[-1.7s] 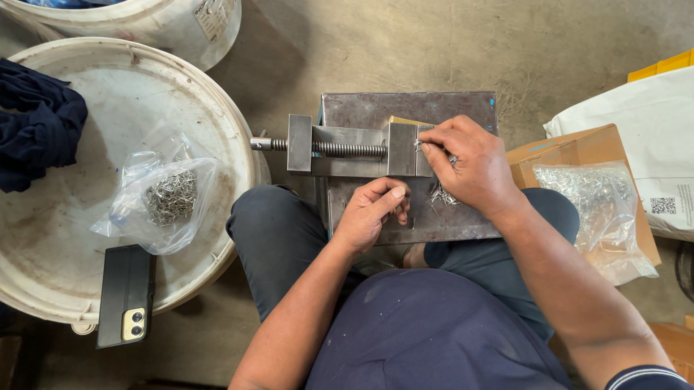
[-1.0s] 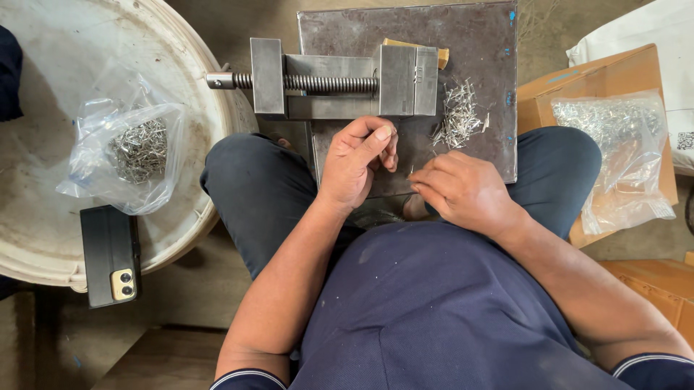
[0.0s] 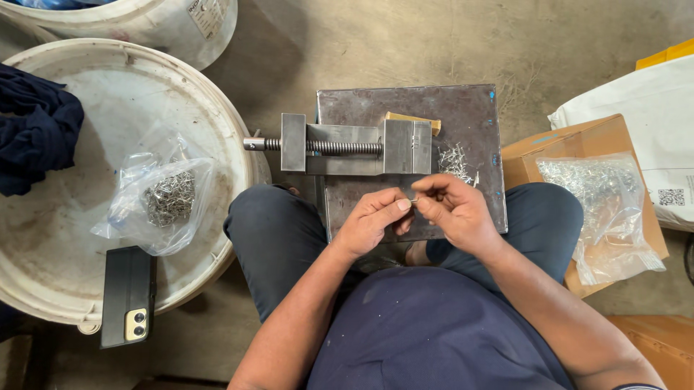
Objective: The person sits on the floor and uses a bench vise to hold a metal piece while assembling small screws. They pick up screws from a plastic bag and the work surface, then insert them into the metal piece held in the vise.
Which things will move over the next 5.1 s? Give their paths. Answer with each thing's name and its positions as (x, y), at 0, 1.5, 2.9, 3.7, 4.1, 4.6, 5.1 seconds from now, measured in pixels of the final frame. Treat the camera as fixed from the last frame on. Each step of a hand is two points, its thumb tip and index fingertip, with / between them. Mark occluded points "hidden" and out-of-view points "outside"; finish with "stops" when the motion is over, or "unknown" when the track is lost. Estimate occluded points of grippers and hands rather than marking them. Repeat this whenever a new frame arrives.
small silver metal pin: (413, 200) (416, 141) hidden hidden hidden hidden hidden
small silver metal pin: hidden hidden (417, 207) (418, 145) (412, 143) hidden hidden
left hand: (402, 202)/(405, 218) (409, 200)/(415, 194) (420, 218)/(421, 212) (400, 199)/(407, 195) (402, 201)/(409, 197) (399, 199)/(404, 192) (409, 200)/(410, 190)
right hand: (423, 203)/(419, 188) (423, 141)/(423, 135) (423, 201)/(425, 196) (428, 145)/(431, 142) (420, 146)/(422, 140) (427, 199)/(430, 188) (449, 207)/(452, 207)

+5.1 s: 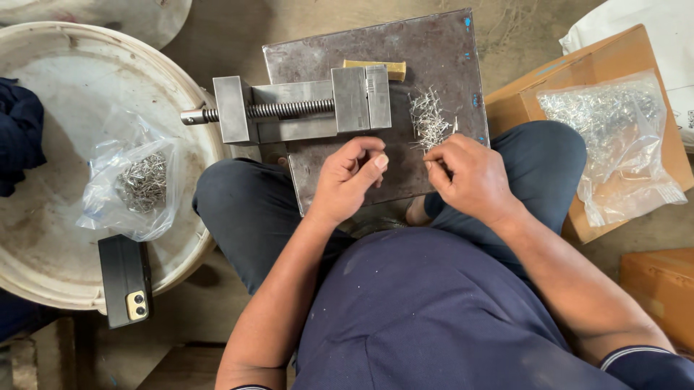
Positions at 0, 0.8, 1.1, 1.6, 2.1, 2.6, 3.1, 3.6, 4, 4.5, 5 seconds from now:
small silver metal pin: (424, 159) (405, 146) (384, 83) hidden hidden hidden hidden hidden hidden hidden hidden
small silver metal pin: hidden hidden hidden hidden (423, 165) (416, 171) (402, 125) (380, 100) hidden hidden hidden
left hand: (383, 160)/(385, 148) (393, 166)/(400, 169) (391, 164)/(398, 159) (384, 163)/(389, 157) (382, 162)/(386, 155) (407, 178)/(408, 171) (391, 165)/(398, 159) (394, 165)/(400, 157) (388, 161)/(394, 151) stops
right hand: (431, 162)/(434, 161) (414, 147)/(416, 146) (394, 83)/(398, 80) (416, 112)/(415, 102) (431, 170)/(433, 163) (429, 166)/(429, 169) (412, 130)/(416, 127) (389, 100)/(391, 95) (413, 112)/(411, 97) (440, 156)/(442, 151) (437, 160)/(435, 153)

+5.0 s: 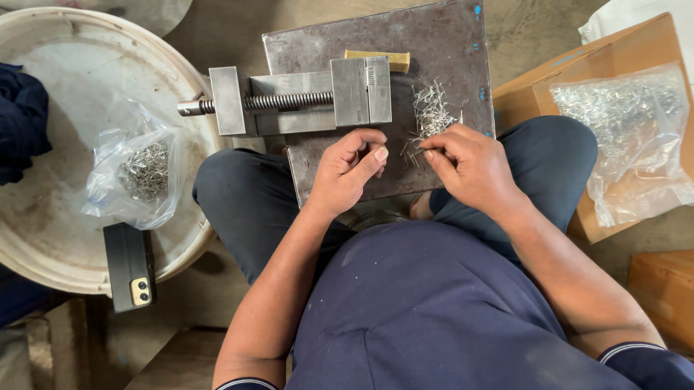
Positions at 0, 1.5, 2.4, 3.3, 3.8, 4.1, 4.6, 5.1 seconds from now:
small silver metal pin: (418, 148) (393, 151) hidden hidden hidden hidden hidden hidden
small silver metal pin: hidden hidden hidden (404, 153) (399, 156) (382, 110) (374, 94) (374, 85)
left hand: (382, 154)/(385, 145) (390, 163)/(394, 175) (384, 154)/(392, 149) (389, 161)/(391, 151) (398, 167)/(393, 169) (390, 161)/(397, 152) stops
right hand: (428, 153)/(426, 146) (400, 153)/(401, 142) (384, 99)/(383, 84) (412, 154)/(416, 146) (407, 156)/(404, 148) (395, 114)/(396, 110) (384, 91)/(388, 85) (385, 94)/(383, 82)

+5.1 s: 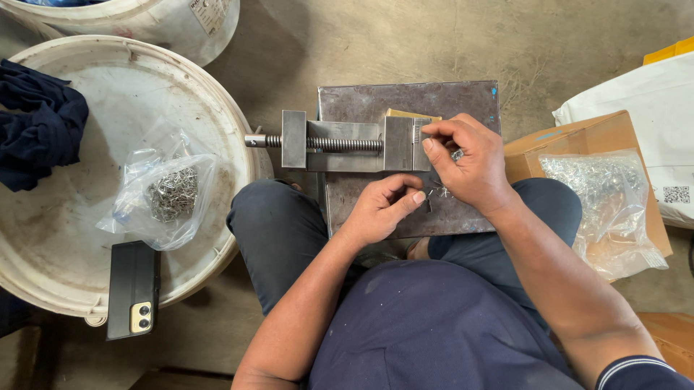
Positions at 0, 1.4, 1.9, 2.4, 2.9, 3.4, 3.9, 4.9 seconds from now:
small silver metal pin: hidden (427, 194) (425, 186) (417, 140) (419, 139) (419, 135) (414, 137) hidden
right hand: (428, 141)/(428, 132) (434, 198)/(431, 198) (434, 184)/(435, 179) (424, 141)/(428, 138) (426, 137)/(430, 134) (426, 132)/(430, 129) (420, 138)/(424, 133) (431, 193)/(429, 195)

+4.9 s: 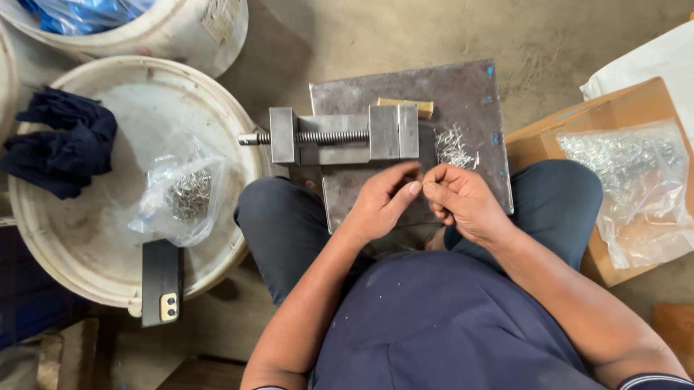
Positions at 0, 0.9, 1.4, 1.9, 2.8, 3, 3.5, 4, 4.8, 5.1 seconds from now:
small silver metal pin: (421, 181) (401, 131) hidden hidden hidden hidden hidden hidden hidden hidden
small silver metal pin: hidden hidden hidden (437, 176) (422, 187) (422, 186) (422, 184) (422, 184) (401, 129) (403, 132)
left hand: (413, 187)/(415, 176) (408, 188)/(413, 188) (404, 184)/(408, 182) (404, 188)/(408, 187) (409, 186)/(411, 181) (416, 193)/(415, 178) (422, 192)/(419, 182) (412, 180)/(415, 184) (414, 185)/(418, 190) (412, 185)/(412, 192)
right hand: (428, 186)/(427, 189) (408, 132)/(411, 130) (432, 149)/(431, 138) (443, 181)/(444, 171) (429, 189)/(431, 186) (428, 188)/(432, 182) (427, 185)/(430, 180) (429, 188)/(430, 181) (407, 131)/(412, 127) (409, 133)/(413, 129)

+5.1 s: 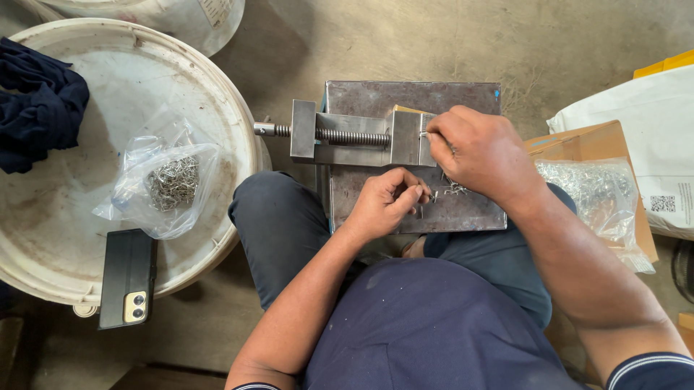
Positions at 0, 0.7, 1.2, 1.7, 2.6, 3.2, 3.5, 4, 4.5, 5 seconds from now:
small silver metal pin: hidden hidden (425, 191) (430, 134) hidden hidden hidden hidden hidden hidden
small silver metal pin: (422, 211) (422, 211) (422, 211) (422, 211) (422, 211) (422, 211) (425, 208) (420, 197) (431, 166) (422, 142)
left hand: (418, 188)/(417, 195) (425, 195)/(422, 187) (427, 199)/(417, 186) (424, 191)/(412, 182) (418, 184)/(411, 182) (410, 179)/(404, 181) (411, 176)/(405, 177) (420, 197)/(420, 209) (410, 195)/(419, 193) (416, 197)/(420, 191)
right hand: (429, 135)/(434, 132) (444, 159)/(444, 148) (429, 196)/(433, 191) (440, 134)/(444, 130) (447, 145)/(447, 132) (428, 225)/(429, 216) (428, 220)/(431, 214) (427, 198)/(424, 199) (438, 165)/(441, 163) (431, 142)/(434, 138)

